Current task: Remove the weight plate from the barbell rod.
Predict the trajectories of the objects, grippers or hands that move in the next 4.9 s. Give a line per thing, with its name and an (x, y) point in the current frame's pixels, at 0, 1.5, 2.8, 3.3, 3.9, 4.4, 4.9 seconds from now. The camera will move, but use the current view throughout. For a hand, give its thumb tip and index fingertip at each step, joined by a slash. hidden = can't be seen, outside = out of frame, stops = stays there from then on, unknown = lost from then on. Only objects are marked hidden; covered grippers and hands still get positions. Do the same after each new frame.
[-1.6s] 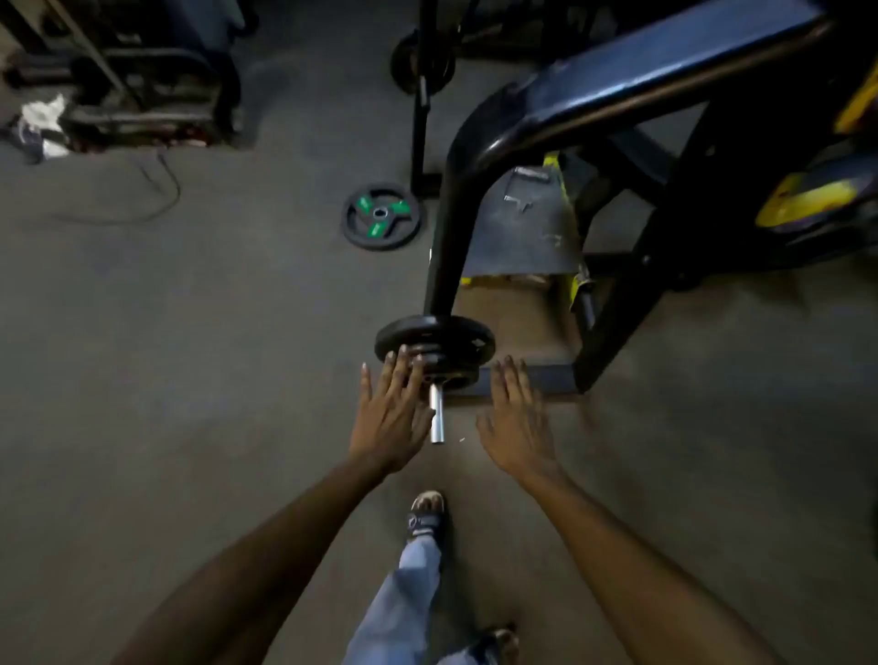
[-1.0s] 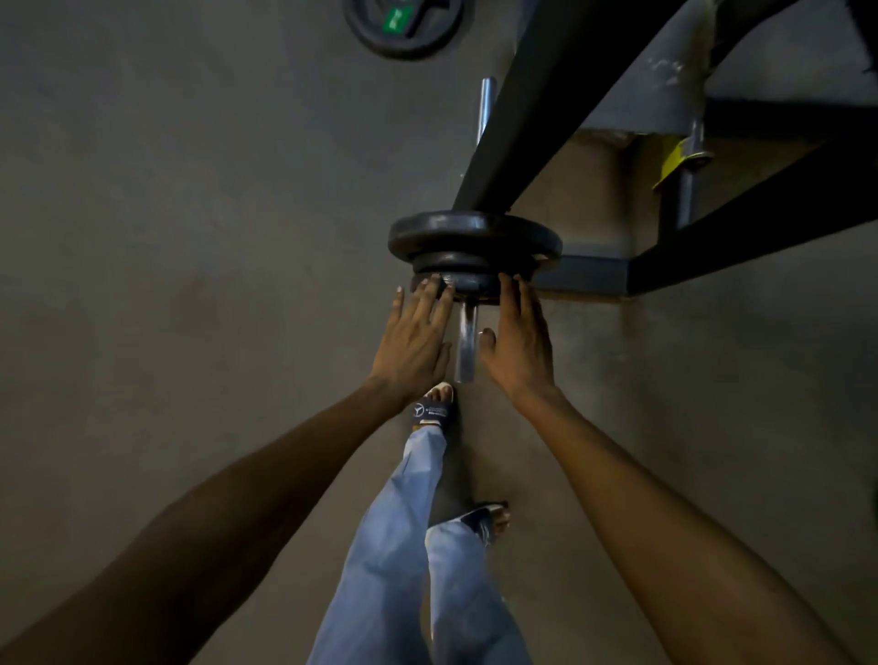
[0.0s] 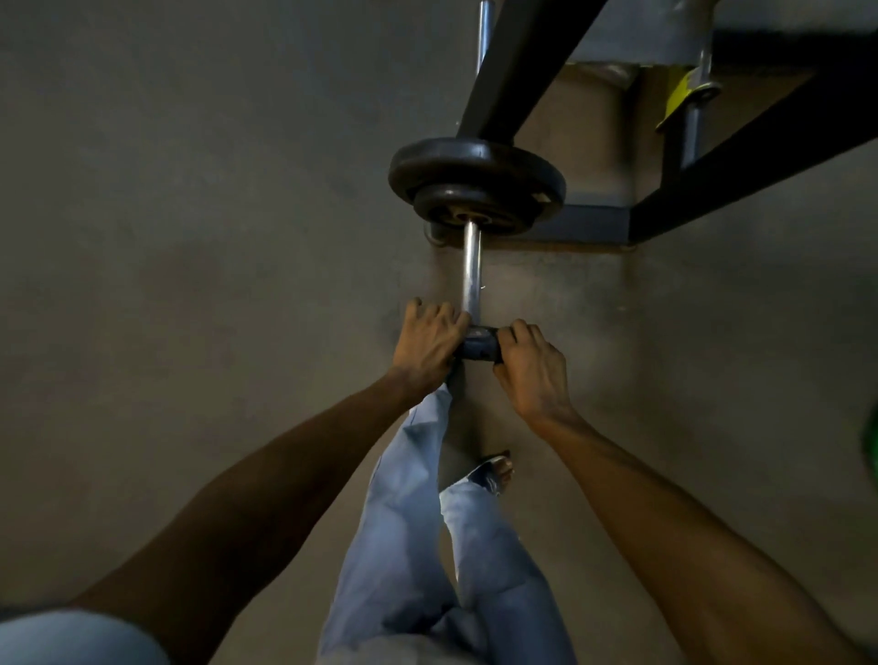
small black weight plate: (476, 344) outside outside outside outside outside outside

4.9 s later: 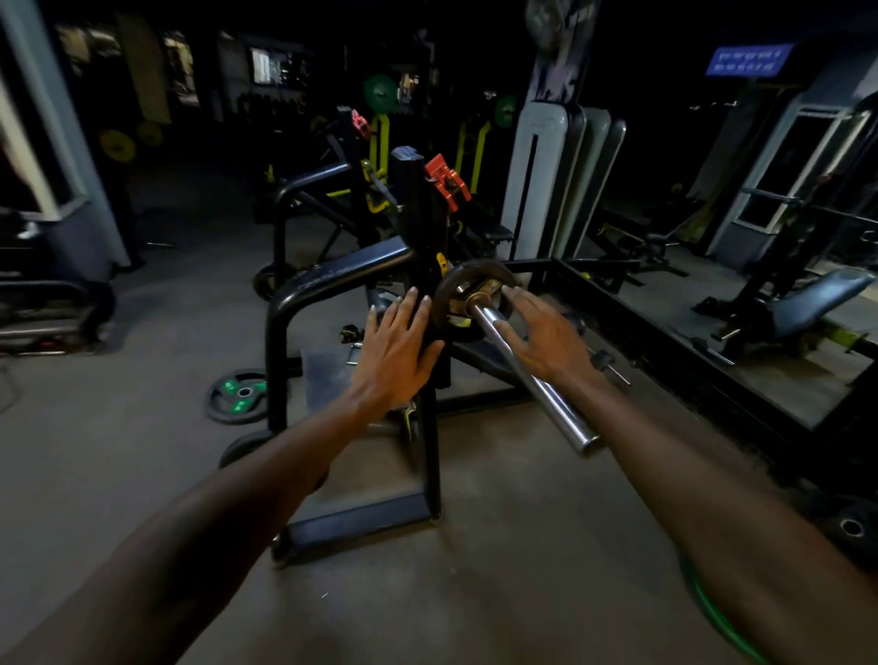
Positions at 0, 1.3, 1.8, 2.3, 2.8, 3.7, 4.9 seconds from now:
small black weight plate: (270, 474) (270, 474) (273, 475) (276, 545) (328, 601) (594, 590) (608, 423)
left hand: (439, 340)/(425, 297) (249, 478)/(239, 455) (254, 483)/(256, 460) (257, 547)/(262, 534) (316, 606)/(309, 572) (587, 558)/(591, 493) (602, 390)/(586, 349)
right hand: (498, 321)/(508, 287) (275, 469)/(288, 446) (284, 485)/(285, 456) (291, 533)/(285, 517) (350, 589)/(345, 566) (643, 550)/(635, 488) (614, 389)/(606, 358)

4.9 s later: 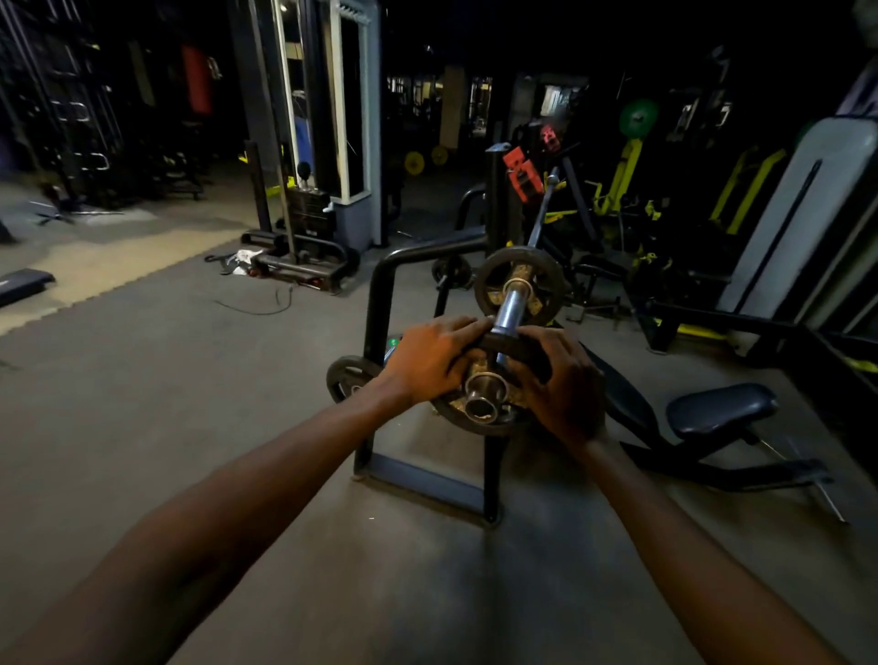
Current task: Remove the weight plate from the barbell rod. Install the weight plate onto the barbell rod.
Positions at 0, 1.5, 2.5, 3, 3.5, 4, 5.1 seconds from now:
small black weight plate: (487, 384) (516, 281) (517, 267) hidden hidden hidden hidden
left hand: (483, 347)/(491, 309) (507, 258)/(504, 235) (410, 256)/(404, 259) (250, 311)/(244, 314) (222, 337)/(216, 345) (261, 285)/(256, 295) (361, 212)/(356, 217)
right hand: (510, 358)/(524, 331) (550, 261)/(571, 252) (420, 232)/(429, 235) (284, 294)/(303, 292) (249, 332)/(264, 334) (278, 292)/(287, 300) (372, 224)/(378, 229)

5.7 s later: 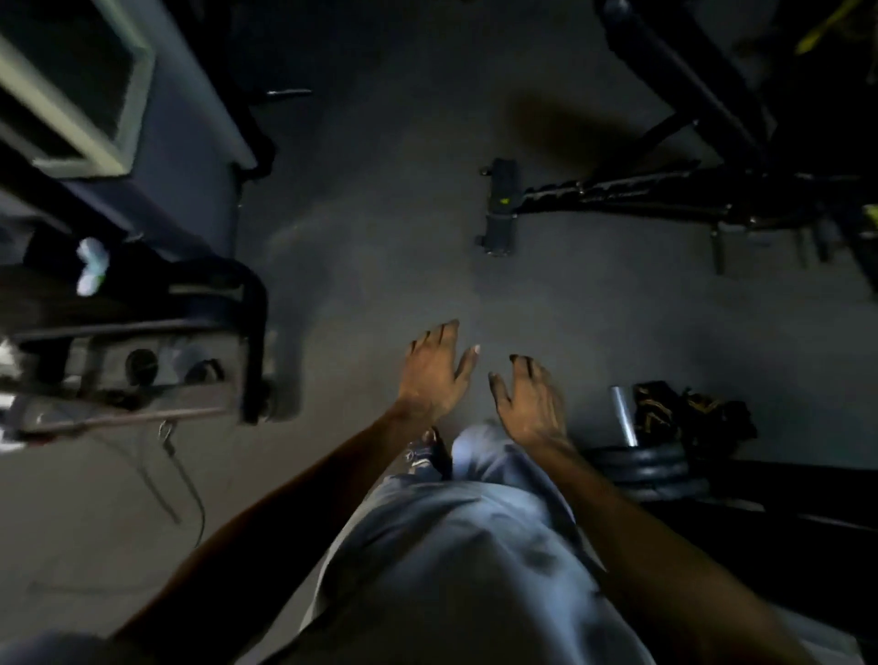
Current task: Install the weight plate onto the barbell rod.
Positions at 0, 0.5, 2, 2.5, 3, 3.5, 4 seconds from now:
small black weight plate: (638, 455) (638, 455) (638, 455) (641, 451) (622, 422) (614, 369) (728, 272)
left hand: (472, 348)/(451, 327) (657, 244)/(636, 239) (676, 417)/(710, 462) (662, 417)/(673, 457) (655, 409)/(654, 432) (641, 357)/(641, 380) (751, 240)/(784, 262)
right hand: (495, 376)/(513, 364) (652, 277)/(666, 287) (641, 422)/(640, 462) (622, 420)/(629, 457) (614, 407)/(617, 425) (610, 358)/(610, 376) (723, 263)/(758, 275)

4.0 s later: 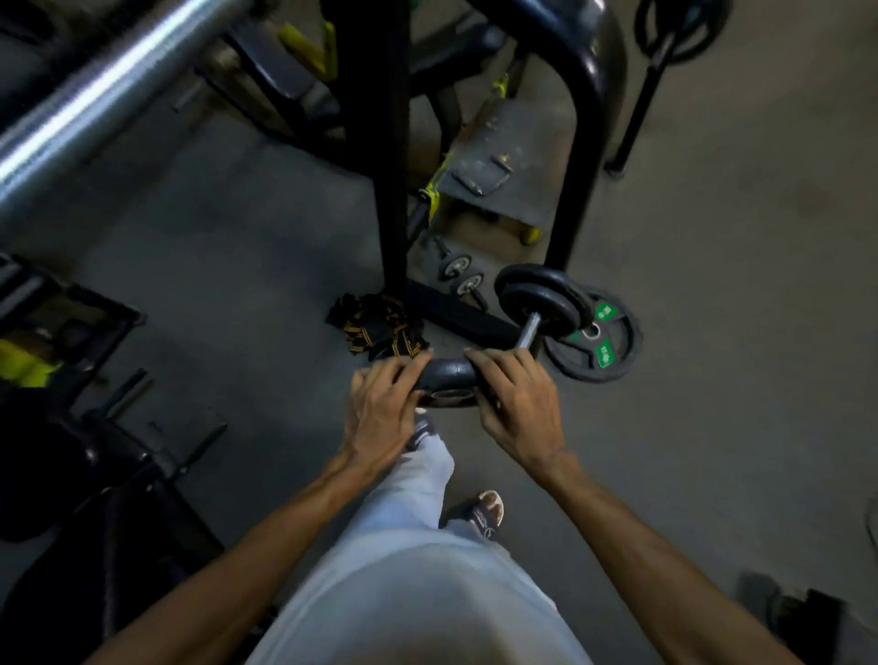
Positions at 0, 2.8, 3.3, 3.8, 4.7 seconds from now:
small black weight plate: (447, 381) hidden hidden outside outside

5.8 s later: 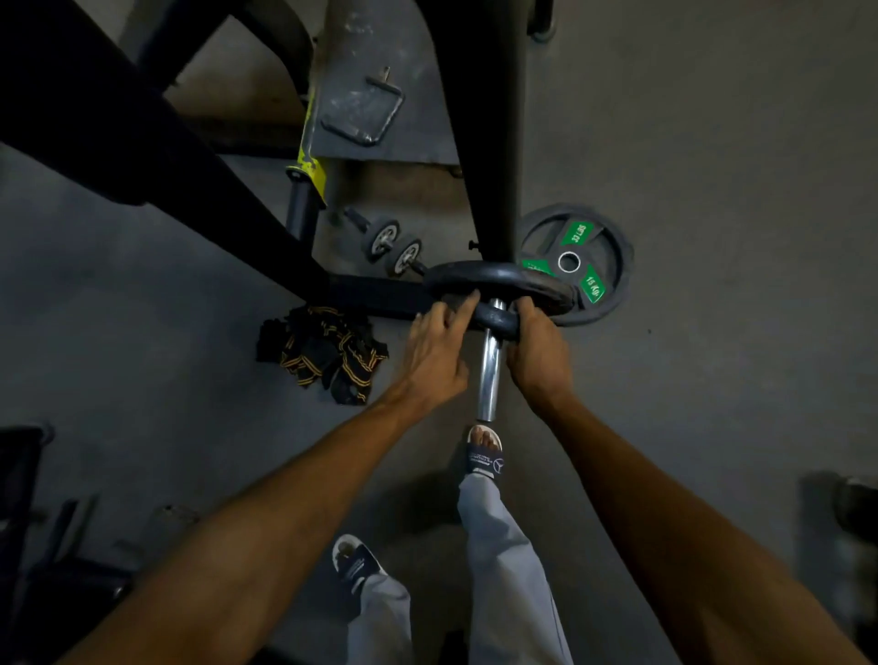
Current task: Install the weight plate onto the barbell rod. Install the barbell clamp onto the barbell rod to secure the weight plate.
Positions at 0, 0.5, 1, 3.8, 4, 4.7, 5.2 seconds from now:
small black weight plate: (491, 319) (478, 441) (341, 628) hidden outside outside outside
left hand: (457, 368)/(467, 292) (445, 452)/(453, 412) (293, 644)/(287, 613) unknown
right hand: (514, 343)/(515, 318) (494, 461)/(494, 433) outside unknown

